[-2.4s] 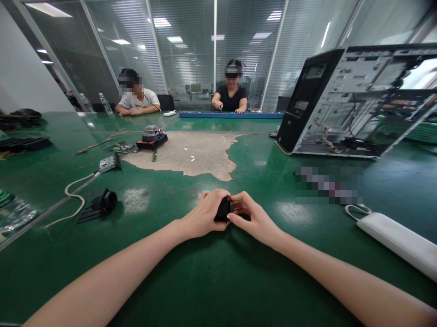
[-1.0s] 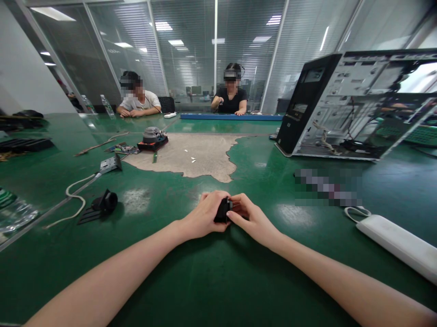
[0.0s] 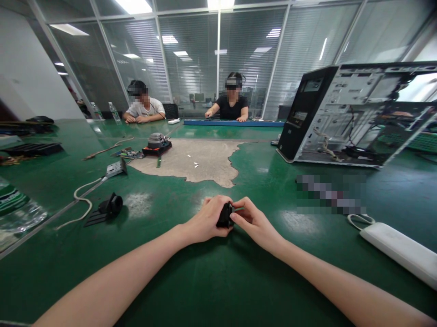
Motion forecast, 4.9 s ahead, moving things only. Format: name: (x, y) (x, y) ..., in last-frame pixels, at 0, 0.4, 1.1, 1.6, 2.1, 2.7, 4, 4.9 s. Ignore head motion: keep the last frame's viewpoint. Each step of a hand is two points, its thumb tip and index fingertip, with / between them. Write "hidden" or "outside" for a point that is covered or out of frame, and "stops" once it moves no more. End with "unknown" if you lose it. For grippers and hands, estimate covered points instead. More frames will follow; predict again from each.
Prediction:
right hand: (232, 215)/(233, 211) (232, 222)/(232, 209) (232, 221)/(232, 212) (232, 220)/(233, 213) (233, 218)/(234, 212) (231, 215)/(235, 209) (237, 212)/(240, 205) (230, 215)/(231, 213)

